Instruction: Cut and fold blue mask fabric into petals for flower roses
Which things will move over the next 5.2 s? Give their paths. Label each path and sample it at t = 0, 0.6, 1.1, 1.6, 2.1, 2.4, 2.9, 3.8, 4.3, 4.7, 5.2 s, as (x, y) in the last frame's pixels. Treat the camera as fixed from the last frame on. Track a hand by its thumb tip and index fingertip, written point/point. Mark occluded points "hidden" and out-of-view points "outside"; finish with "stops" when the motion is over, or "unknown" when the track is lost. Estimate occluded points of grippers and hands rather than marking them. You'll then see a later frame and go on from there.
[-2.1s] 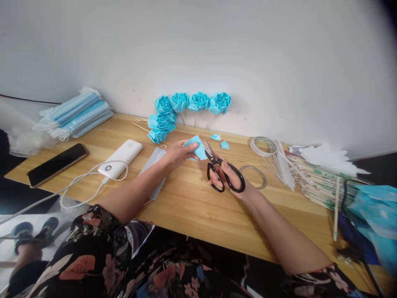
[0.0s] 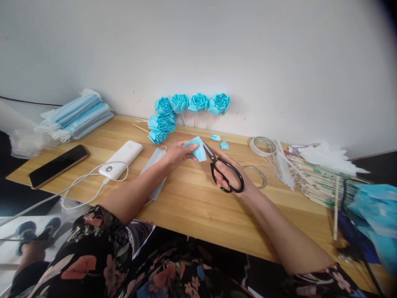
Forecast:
black-handled scissors: (218, 163) (225, 162) (223, 159) (225, 159) (224, 160) (224, 160) (227, 161) (216, 174) (225, 169) stops
folded piece of blue mask fabric: (197, 148) (196, 146) (203, 153) (203, 155) (203, 157) (203, 157) (199, 151) (196, 149) (198, 149) (199, 151) (200, 152)
left hand: (201, 145)/(200, 149) (198, 140)/(196, 146) (204, 149)/(205, 154) (203, 150)/(207, 155) (203, 153)/(207, 157) (203, 153)/(206, 157) (200, 147)/(202, 152) (198, 145)/(198, 151) (198, 147)/(203, 152) (199, 149)/(203, 155) (201, 150)/(205, 155)
right hand: (216, 160)/(208, 148) (228, 161)/(209, 152) (210, 168)/(211, 147) (212, 167)/(211, 146) (212, 167)/(211, 147) (212, 167)/(210, 148) (221, 160)/(211, 156) (211, 175)/(201, 178) (223, 168)/(209, 171) stops

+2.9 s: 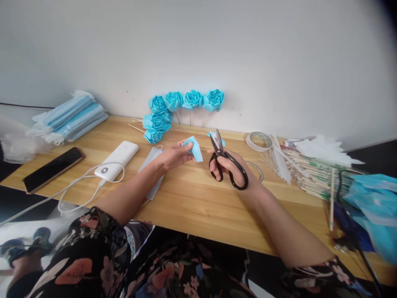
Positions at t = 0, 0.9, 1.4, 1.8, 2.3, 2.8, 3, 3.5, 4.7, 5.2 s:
black-handled scissors: (222, 157) (211, 171) (220, 165) stops
right hand: (216, 156)/(207, 153) (206, 172)/(197, 175) (218, 164)/(204, 168) (216, 164)/(203, 168) (215, 164)/(203, 167) (215, 162)/(204, 167) (215, 161)/(204, 167) (216, 161)/(205, 166) (219, 163)/(206, 167) (215, 165)/(203, 169)

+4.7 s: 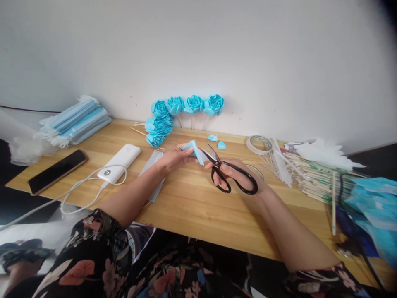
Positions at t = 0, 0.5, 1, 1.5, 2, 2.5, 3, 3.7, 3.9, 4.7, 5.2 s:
black-handled scissors: (221, 167) (218, 168) (218, 168) (217, 168) (215, 168) (214, 168) (214, 168) (213, 168) (212, 170) (212, 167) (213, 166)
right hand: (220, 165)/(207, 170) (216, 168)/(204, 171) (216, 167)/(204, 171) (214, 168)/(205, 173) (213, 167)/(203, 172) (213, 166)/(202, 169) (211, 167)/(201, 172) (209, 168)/(201, 171) (208, 169)/(200, 172) (205, 166)/(200, 171) (209, 166)/(201, 170)

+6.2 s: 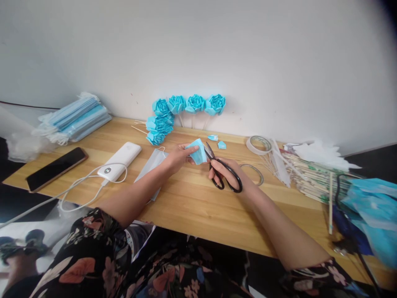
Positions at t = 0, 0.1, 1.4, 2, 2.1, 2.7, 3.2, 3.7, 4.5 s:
right hand: (210, 160)/(206, 168) (211, 159)/(206, 167) (216, 158)/(205, 165) (217, 157)/(205, 164) (216, 157)/(204, 164) (219, 156)/(206, 164) (216, 157)/(206, 164) stops

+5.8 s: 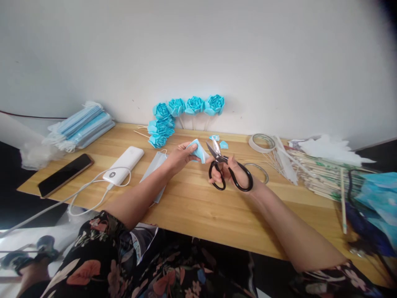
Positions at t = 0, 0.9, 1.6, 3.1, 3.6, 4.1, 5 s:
black-handled scissors: (223, 163) (229, 156) (229, 155) (232, 156) (222, 165) (218, 167) (218, 166)
folded piece of blue mask fabric: (199, 151) (203, 155) (213, 156) (204, 156) (195, 151) (198, 152) (198, 161)
left hand: (199, 145)/(200, 151) (204, 153)/(204, 151) (206, 149)/(203, 147) (197, 142)/(195, 144) (193, 139)/(190, 141) (198, 144)/(194, 145) (204, 154)/(206, 150)
right hand: (229, 155)/(207, 164) (214, 161)/(219, 146) (214, 162)/(217, 148) (220, 158)/(217, 147) (220, 155)/(206, 162) (214, 157)/(204, 167) (218, 162)/(207, 172)

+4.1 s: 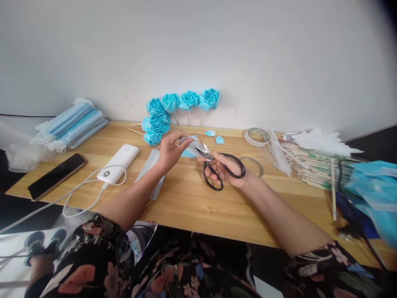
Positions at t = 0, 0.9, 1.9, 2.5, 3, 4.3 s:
black-handled scissors: (214, 161) (213, 161) (213, 162) (214, 159) (250, 146) (249, 164)
folded piece of blue mask fabric: (194, 147) (194, 157) (196, 159) (194, 157) (195, 151) (194, 151)
left hand: (193, 139)/(190, 140) (200, 149)/(202, 145) (200, 147)/(195, 152) (198, 147)/(194, 151) (194, 142)/(191, 147) (192, 142)/(192, 145)
right hand: (210, 152)/(200, 163) (214, 157)/(203, 167) (208, 158)/(216, 174) (211, 155)/(205, 164) (240, 151)/(236, 136) (201, 151)/(196, 147)

